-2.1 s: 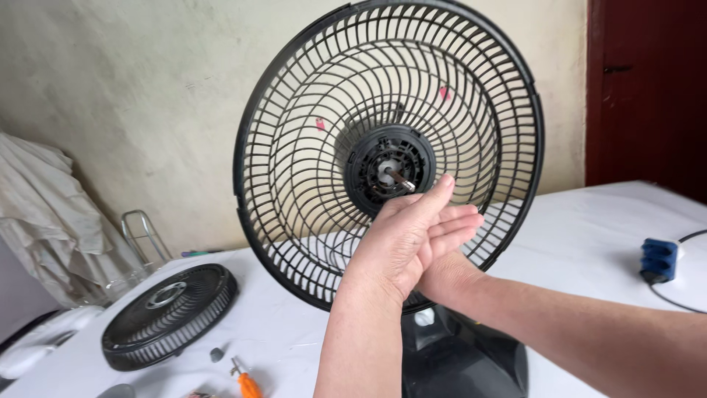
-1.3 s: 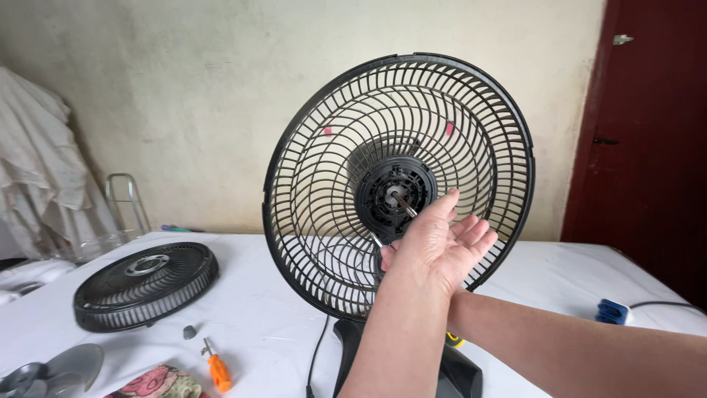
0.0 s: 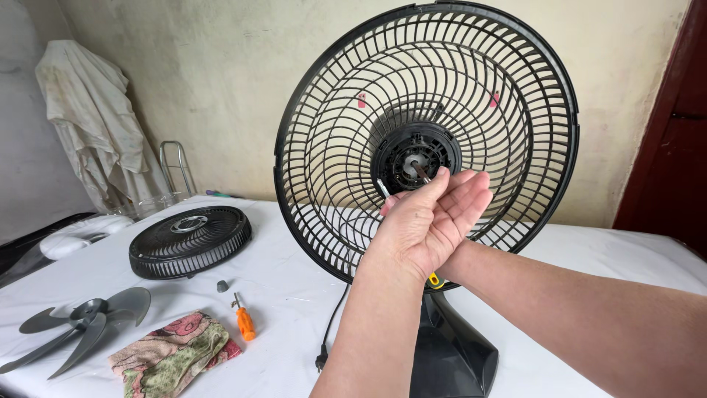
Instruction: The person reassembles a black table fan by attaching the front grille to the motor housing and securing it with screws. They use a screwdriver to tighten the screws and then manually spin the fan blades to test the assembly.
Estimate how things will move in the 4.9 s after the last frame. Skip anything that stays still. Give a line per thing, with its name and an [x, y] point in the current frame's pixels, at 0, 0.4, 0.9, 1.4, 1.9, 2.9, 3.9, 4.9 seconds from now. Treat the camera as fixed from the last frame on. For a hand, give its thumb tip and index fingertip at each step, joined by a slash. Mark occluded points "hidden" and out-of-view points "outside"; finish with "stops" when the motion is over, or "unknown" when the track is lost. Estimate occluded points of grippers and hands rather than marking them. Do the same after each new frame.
green and yellow screwdriver: [432, 276] [431, 279] [506, 152] [493, 120] [484, 106] [480, 111] [481, 214] [457, 225]
left hand: [443, 169]/[466, 177] [410, 181]/[445, 179] [413, 173]/[425, 171] [422, 170]/[425, 161] [414, 171]/[422, 162] [418, 155]/[414, 168] [390, 193]/[406, 207] [376, 184]/[370, 215]
right hand: [410, 210]/[396, 219] [412, 212]/[396, 217] [498, 158]/[502, 187] [409, 151]/[436, 150] [395, 147]/[431, 142] [398, 173]/[437, 162] [426, 175]/[429, 199] [413, 165]/[430, 182]

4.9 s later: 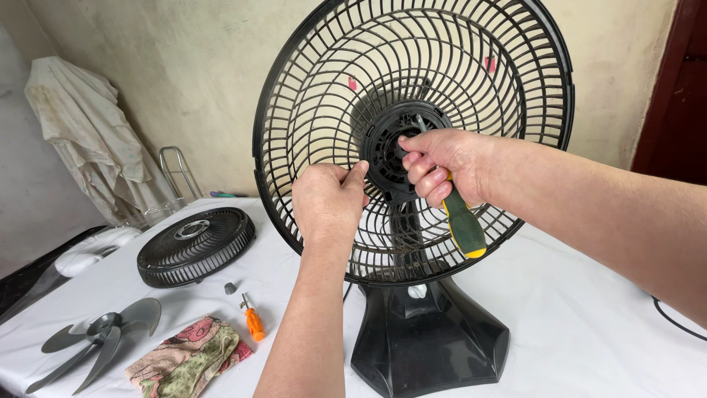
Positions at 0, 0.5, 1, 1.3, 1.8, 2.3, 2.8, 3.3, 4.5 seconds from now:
black table fan with rear grille: [408, 166] [408, 166] [408, 166] [408, 166] [408, 166] [408, 166] [398, 170] [398, 152] [362, 266]
green and yellow screwdriver: [453, 199] [448, 205] [408, 296] [360, 346] [269, 354] hidden hidden hidden [264, 375]
left hand: [365, 166]/[363, 198] [370, 186]/[364, 209] [429, 312]/[418, 300] [378, 356]/[377, 353] [275, 374]/[262, 369] [307, 328]/[294, 325] [348, 189]/[369, 180] [344, 140]/[383, 155] [332, 317]/[360, 311]
right hand: [403, 142]/[421, 158] [402, 146]/[415, 167] [374, 229]/[388, 251] [338, 315]/[348, 295] [359, 327]/[366, 335] [412, 273]/[421, 292] [414, 176]/[413, 189] [419, 145]/[421, 164] [350, 267]/[367, 264]

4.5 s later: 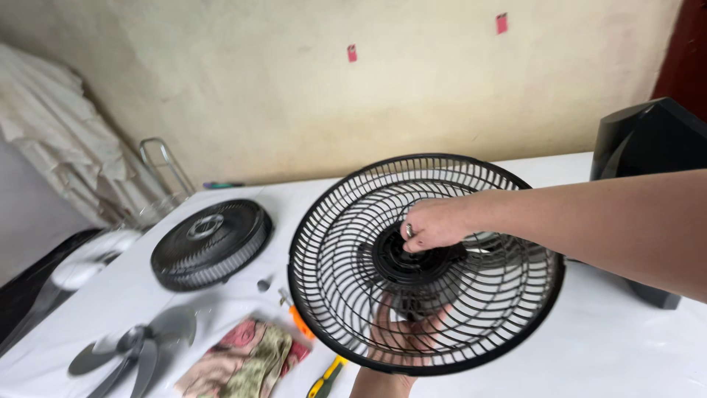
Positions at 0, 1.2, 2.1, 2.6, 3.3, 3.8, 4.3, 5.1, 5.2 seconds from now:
black table fan with rear grille: [436, 252] [447, 281] [465, 323] [480, 344] [486, 345] [497, 333] [487, 320] [480, 305] [478, 303]
left hand: [386, 302]/[415, 293] [344, 338]/[332, 321] outside/[318, 385] outside outside outside/[309, 397] outside/[378, 337] [467, 364]/[393, 282] [466, 364]/[391, 283]
right hand: [409, 251]/[425, 246] [551, 239]/[572, 267] [546, 259]/[535, 273] [619, 237]/[616, 257] [459, 312]/[421, 265] [455, 301]/[419, 261] [477, 359]/[432, 263] [471, 342]/[425, 263] [471, 341]/[425, 263]

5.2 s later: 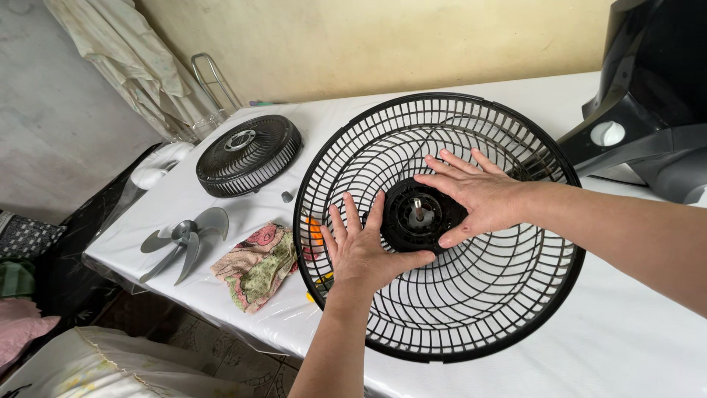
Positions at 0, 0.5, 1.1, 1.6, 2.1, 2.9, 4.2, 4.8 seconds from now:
left hand: [435, 269]/[381, 195] [435, 264]/[381, 194] [434, 270]/[383, 201] [435, 273]/[385, 205] [434, 271]/[385, 203] [430, 265]/[374, 199] [495, 270]/[455, 220] [510, 254]/[446, 202]
right hand: [445, 251]/[417, 178] [439, 243]/[415, 176] [447, 254]/[410, 190] [447, 258]/[407, 195] [445, 255]/[408, 193] [468, 208]/[474, 173] [445, 190]/[481, 185] [448, 182]/[462, 145]

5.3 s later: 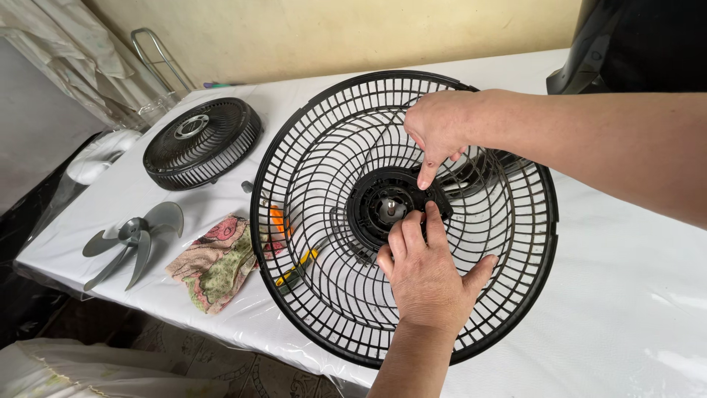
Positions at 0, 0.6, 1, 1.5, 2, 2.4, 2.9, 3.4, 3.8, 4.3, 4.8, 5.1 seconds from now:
black table fan with rear grille: [408, 206] [405, 206] [408, 207] [406, 205] [403, 202] [407, 207] [410, 211] [419, 212] [418, 209] [425, 220] [404, 225] [405, 226]
left hand: [494, 259]/[429, 207] [495, 262]/[426, 204] [501, 259]/[427, 203] [500, 258]/[430, 204] [503, 252]/[433, 205] [501, 244]/[436, 214] [499, 236]/[434, 217] [487, 243]/[438, 216] [466, 249]/[436, 218] [396, 261]/[378, 244] [348, 255]/[323, 241] [371, 263]/[338, 237]
right hand: [426, 191]/[441, 153] [420, 195]/[440, 159] [426, 195]/[437, 161] [424, 190]/[435, 160] [424, 187]/[432, 170] [425, 190]/[433, 174] [415, 185]/[434, 171] [599, 63]/outside outside outside outside/[658, 16] [638, 23]/[657, 31]

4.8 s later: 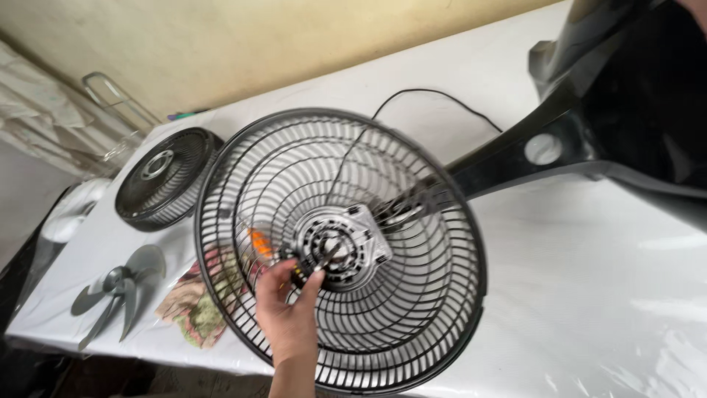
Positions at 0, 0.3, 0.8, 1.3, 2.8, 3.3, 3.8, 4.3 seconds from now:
left hand: [318, 273]/[291, 264] [340, 277]/[303, 259] [342, 288]/[304, 268] [344, 295]/[318, 261] [342, 233]/[328, 254] [340, 230]/[329, 234] stops
right hand: outside/[540, 3] [523, 13]/[547, 14] [395, 124]/[401, 59] [365, 211]/[321, 159] [320, 220]/[319, 198] [325, 208]/[325, 196] [319, 213]/[320, 202] [317, 215]/[323, 200]

